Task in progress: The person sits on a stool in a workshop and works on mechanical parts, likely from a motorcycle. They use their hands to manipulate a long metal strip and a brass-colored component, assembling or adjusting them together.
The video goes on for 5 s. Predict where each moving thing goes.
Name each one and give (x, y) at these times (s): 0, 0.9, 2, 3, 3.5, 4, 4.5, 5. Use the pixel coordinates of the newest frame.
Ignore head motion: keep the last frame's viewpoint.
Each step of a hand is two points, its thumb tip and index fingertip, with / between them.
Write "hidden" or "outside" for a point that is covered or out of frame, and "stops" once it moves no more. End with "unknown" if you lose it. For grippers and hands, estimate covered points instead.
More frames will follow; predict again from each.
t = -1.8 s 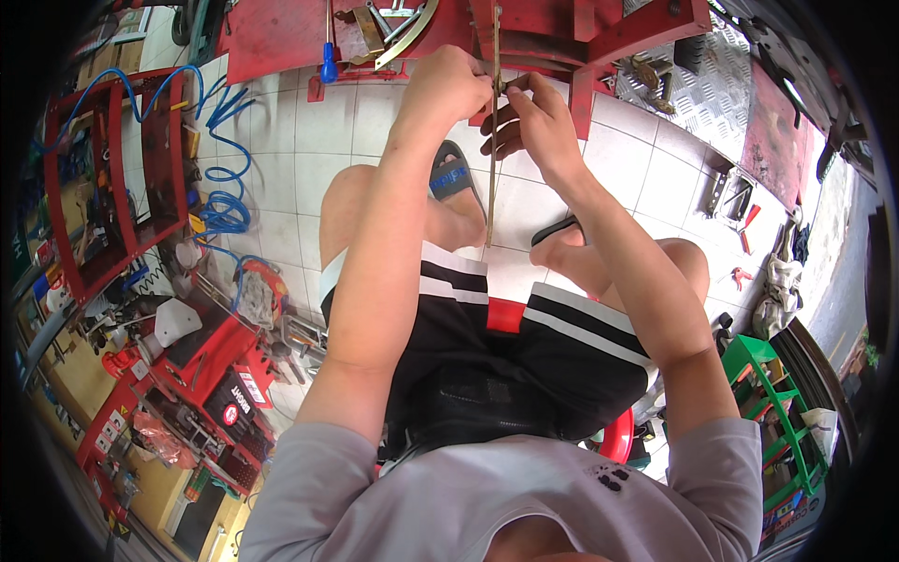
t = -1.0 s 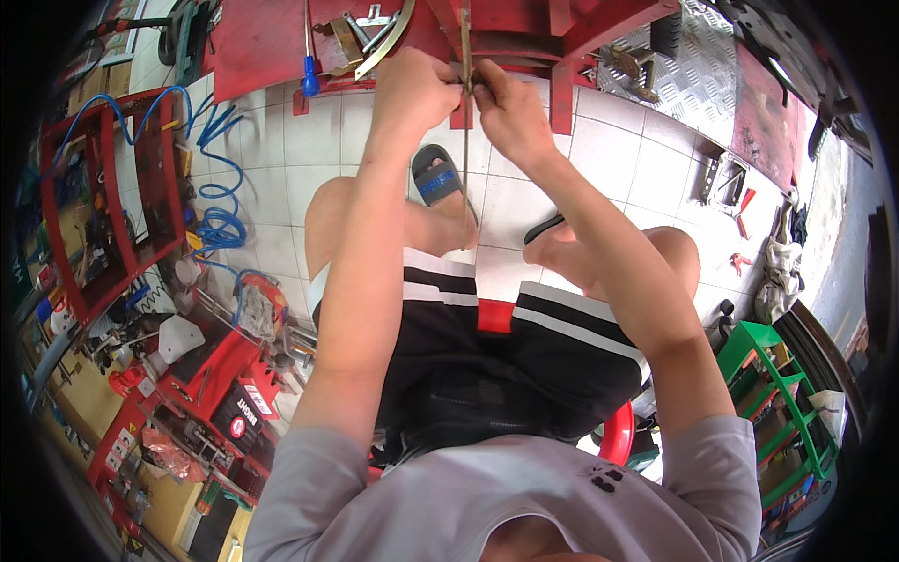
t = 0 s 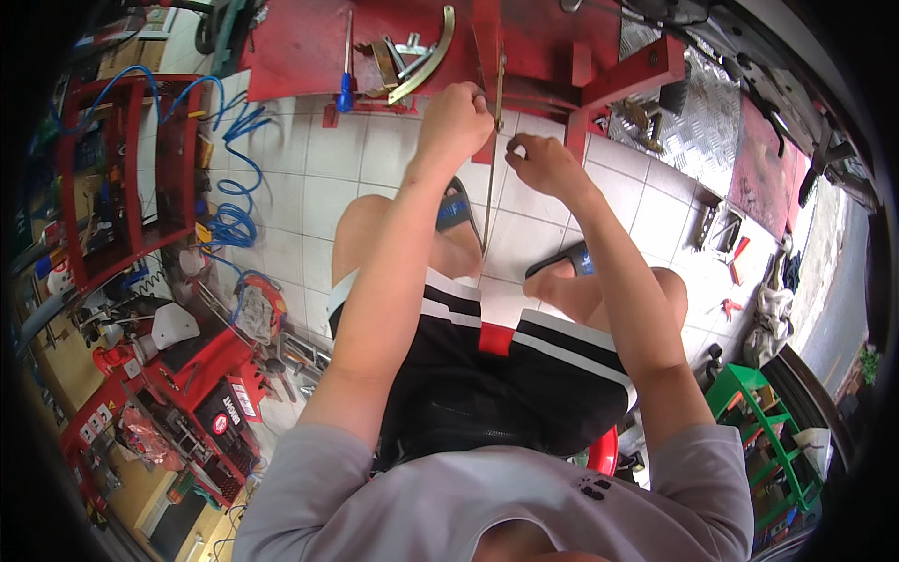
curved brass-colored metal strip: (433, 60) hidden (692, 142) (777, 217) (716, 169) (577, 160) (580, 169) (584, 165)
left hand: (484, 101)/(483, 103) (426, 71)/(417, 63) (592, 207)/(591, 182) (621, 129)/(616, 119) (572, 68)/(563, 67) (576, 54)/(568, 51) (585, 69)/(576, 68) (590, 63)/(580, 63)
right hand: (514, 155)/(516, 148) (525, 153)/(527, 149) (726, 146)/(676, 140) (810, 249)/(801, 220) (764, 144)/(717, 134) (591, 109)/(570, 143) (596, 111)/(587, 127) (595, 111)/(586, 131)

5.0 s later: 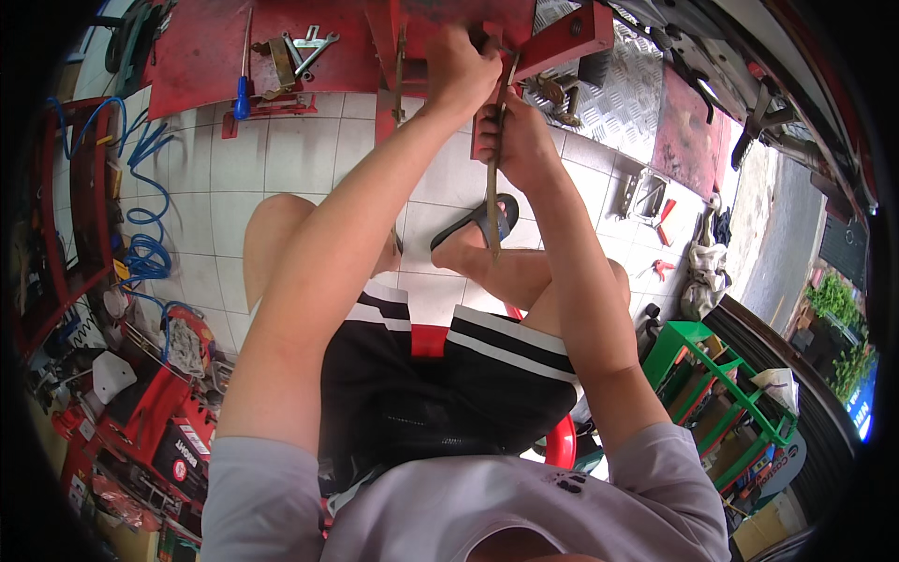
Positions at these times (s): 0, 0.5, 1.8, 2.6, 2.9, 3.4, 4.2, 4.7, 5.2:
curved brass-colored metal strip: (494, 148) (493, 155) (498, 154) hidden hidden hidden hidden (499, 92) (500, 89)
left hand: (498, 39)/(487, 40) (499, 49)/(488, 55) (507, 55)/(507, 58) (501, 64)/(504, 61) (510, 65)/(516, 63) (508, 62)/(512, 62) (500, 72)/(498, 59) (505, 84)/(503, 51) (496, 80)/(500, 52)
right hand: (505, 89)/(494, 112) (498, 90)/(486, 113) (506, 90)/(492, 112) (532, 119)/(524, 107) (543, 106)/(538, 99) (510, 87)/(515, 83) (510, 94)/(510, 99) (536, 62)/(529, 59) (530, 59)/(525, 64)

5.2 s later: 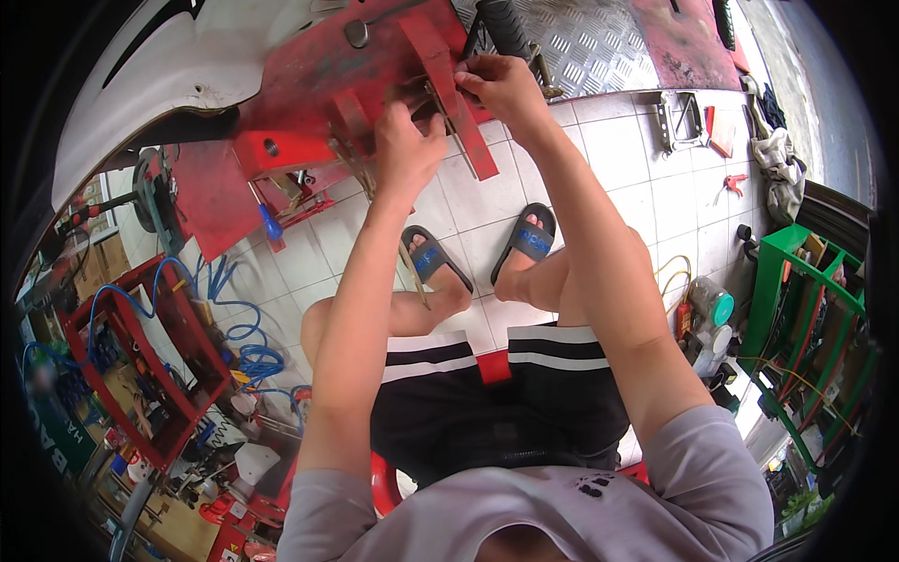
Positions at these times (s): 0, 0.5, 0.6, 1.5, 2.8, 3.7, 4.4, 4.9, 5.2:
curved brass-colored metal strip: (447, 119) (446, 119) (448, 119) (450, 121) (449, 126) (461, 136) (471, 163) (478, 180) (477, 182)
left hand: (437, 115)/(424, 87) (431, 116)/(424, 90) (431, 115)/(426, 88) (425, 116)/(423, 90) (433, 114)/(427, 84) (443, 109)/(425, 97) (449, 113)/(451, 115) (457, 122)/(435, 110) (452, 123)/(433, 104)
right hand: (456, 73)/(459, 77) (482, 45)/(466, 76) (480, 46)/(466, 78) (471, 51)/(465, 80) (455, 78)/(446, 64) (447, 71)/(445, 69) (449, 70)/(443, 64) (457, 74)/(452, 63) (457, 77)/(451, 70)

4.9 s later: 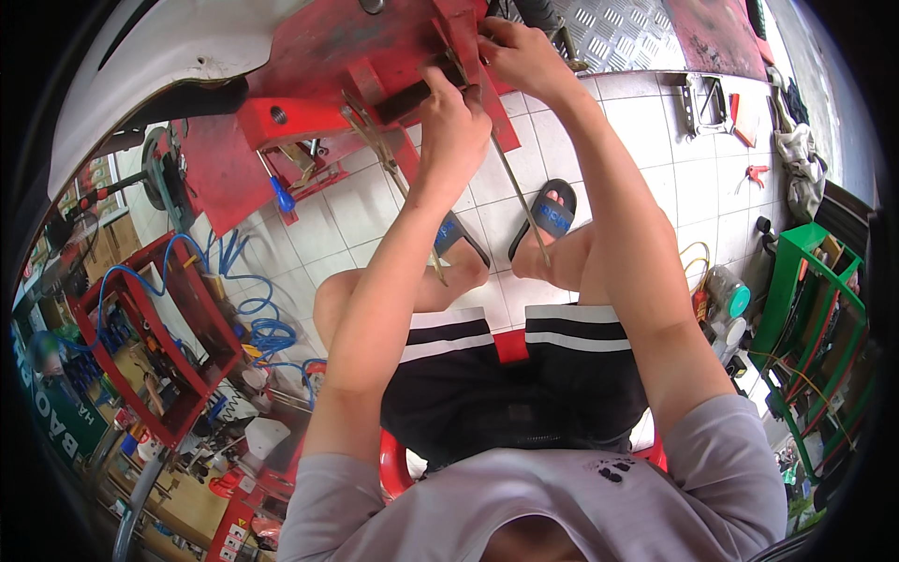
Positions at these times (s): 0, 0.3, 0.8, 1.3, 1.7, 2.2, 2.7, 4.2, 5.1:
curved brass-colored metal strip: (499, 152) (498, 154) (505, 158) (507, 156) (506, 156) (500, 152) (480, 120) (461, 91) (461, 91)
brass-colored metal bracket: (298, 157) (298, 157) (298, 157) (298, 157) (298, 157) (298, 157) (298, 157) (294, 148) (576, 397)
left hand: (478, 91)/(454, 78) (472, 92)/(452, 72) (475, 89)/(454, 69) (475, 102)/(453, 65) (479, 90)/(455, 67) (480, 74)/(439, 63) (486, 90)/(441, 65) (298, 147)/(290, 160) (543, 383)/(553, 349)
right hand: (477, 42)/(471, 30) (477, 45)/(470, 38) (484, 40)/(474, 32) (482, 33)/(477, 33) (482, 32)/(479, 34) (487, 54)/(487, 73) (486, 88)/(474, 91) (565, 35)/(558, 43) (566, 470)/(528, 435)

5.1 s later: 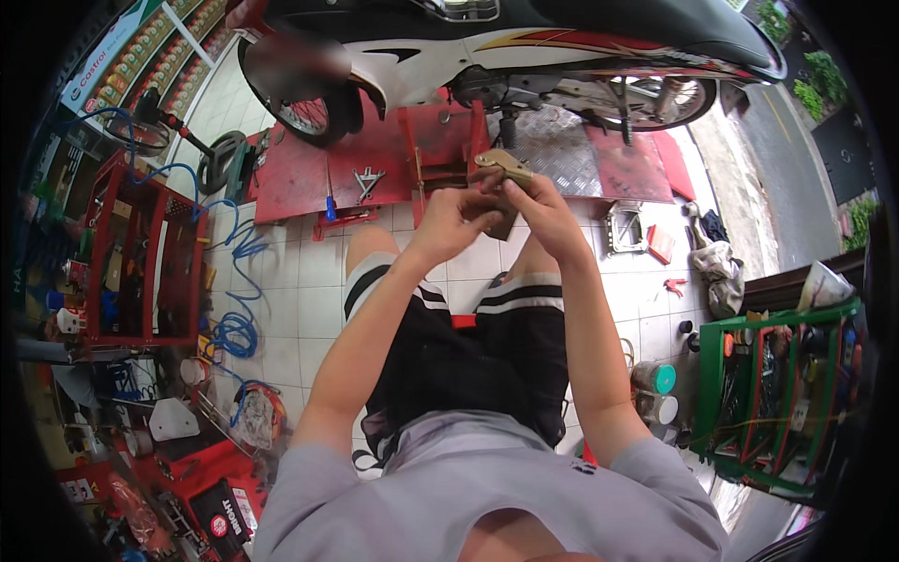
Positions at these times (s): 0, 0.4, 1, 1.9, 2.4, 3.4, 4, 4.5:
brass-colored metal bracket: (506, 190) (584, 287) (573, 174) (571, 183) (524, 164) (489, 166) (489, 166) (496, 174)
brass screw with flat knob head: hidden hidden hidden hidden (494, 156) (475, 147) (476, 143) (485, 148)
left hand: (492, 221)/(497, 208) (454, 294)/(456, 280) (470, 251)/(466, 245) (488, 177)/(488, 175) (488, 162)/(490, 157) (480, 137)/(480, 148) (477, 150)/(476, 145) (478, 157)/(482, 150)
right hand: (503, 183)/(488, 185) (615, 234)/(598, 247) (562, 151)/(567, 171) (572, 166)/(562, 173) (520, 154)/(518, 167) (482, 158)/(477, 164) (485, 147)/(477, 149) (496, 139)/(485, 153)

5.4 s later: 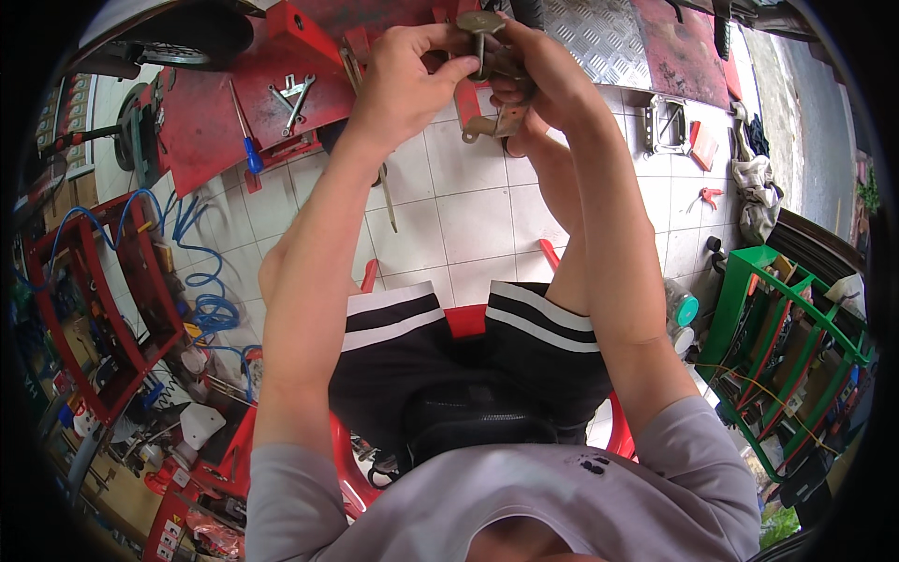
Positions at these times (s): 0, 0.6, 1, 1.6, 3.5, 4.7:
brass screw with flat knob head: (480, 35) (487, 35) (481, 34) (470, 39) (486, 41) (428, 24)
left hand: (469, 60)/(480, 45) (478, 63)/(481, 42) (479, 61)/(483, 42) (470, 63)/(479, 43) (484, 68)/(485, 42) (430, 19)/(432, 28)

